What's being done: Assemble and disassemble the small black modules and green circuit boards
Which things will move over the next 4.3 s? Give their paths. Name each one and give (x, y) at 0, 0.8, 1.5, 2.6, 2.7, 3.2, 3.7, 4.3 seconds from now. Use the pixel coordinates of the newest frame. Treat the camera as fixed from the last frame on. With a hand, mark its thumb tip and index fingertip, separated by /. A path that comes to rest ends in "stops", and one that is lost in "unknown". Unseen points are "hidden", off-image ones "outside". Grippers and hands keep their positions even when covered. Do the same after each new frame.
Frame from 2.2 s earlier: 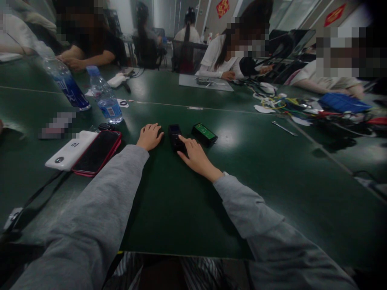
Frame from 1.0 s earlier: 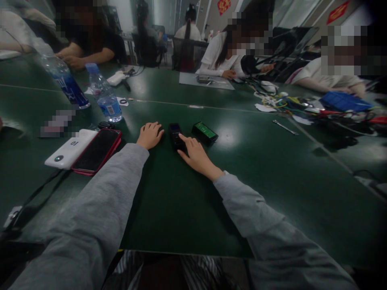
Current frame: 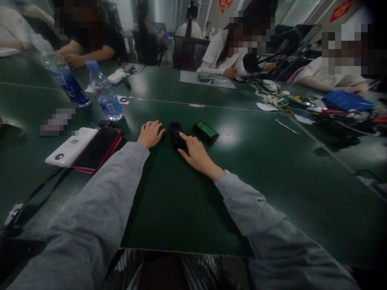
right hand: (180, 149)/(180, 133) (180, 150)/(180, 133) (180, 150)/(180, 133) (180, 150)/(180, 133) (180, 150)/(180, 133) (184, 148)/(183, 132) (202, 135)/(208, 124) (209, 138)/(217, 125)

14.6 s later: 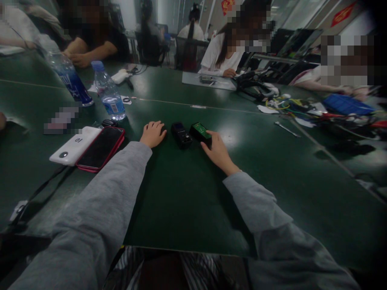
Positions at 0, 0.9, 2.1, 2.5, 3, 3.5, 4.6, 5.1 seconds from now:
left hand: (166, 131)/(165, 124) (166, 131)/(165, 125) (166, 131)/(164, 125) (166, 131)/(165, 124) (168, 127)/(167, 123) (176, 128)/(174, 123) (172, 126)/(174, 123) (172, 126)/(175, 124)
right hand: (203, 143)/(206, 132) (203, 143)/(206, 131) (203, 143)/(207, 131) (202, 143)/(205, 131) (202, 140)/(204, 128) (202, 141)/(207, 128) (198, 143)/(199, 133) (204, 144)/(197, 132)

